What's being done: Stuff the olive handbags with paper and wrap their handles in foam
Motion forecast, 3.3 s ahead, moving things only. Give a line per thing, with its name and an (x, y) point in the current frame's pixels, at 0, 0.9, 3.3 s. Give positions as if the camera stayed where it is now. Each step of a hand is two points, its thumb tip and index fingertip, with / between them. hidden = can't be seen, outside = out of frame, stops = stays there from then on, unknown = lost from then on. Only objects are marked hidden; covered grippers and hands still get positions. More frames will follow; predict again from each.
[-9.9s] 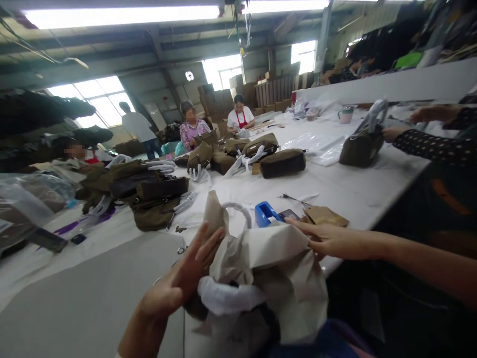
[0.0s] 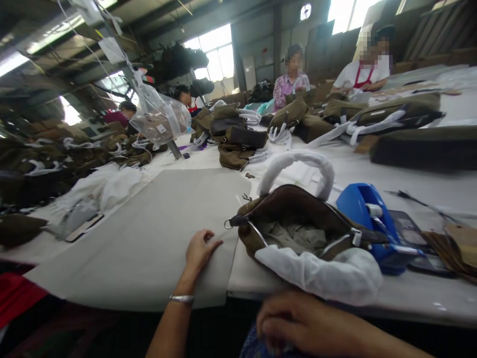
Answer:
large grey paper sheet: (149, 239) (158, 264) (318, 315)
left hand: (221, 241)/(214, 237) (217, 254)/(216, 256) (341, 354)/(351, 340)

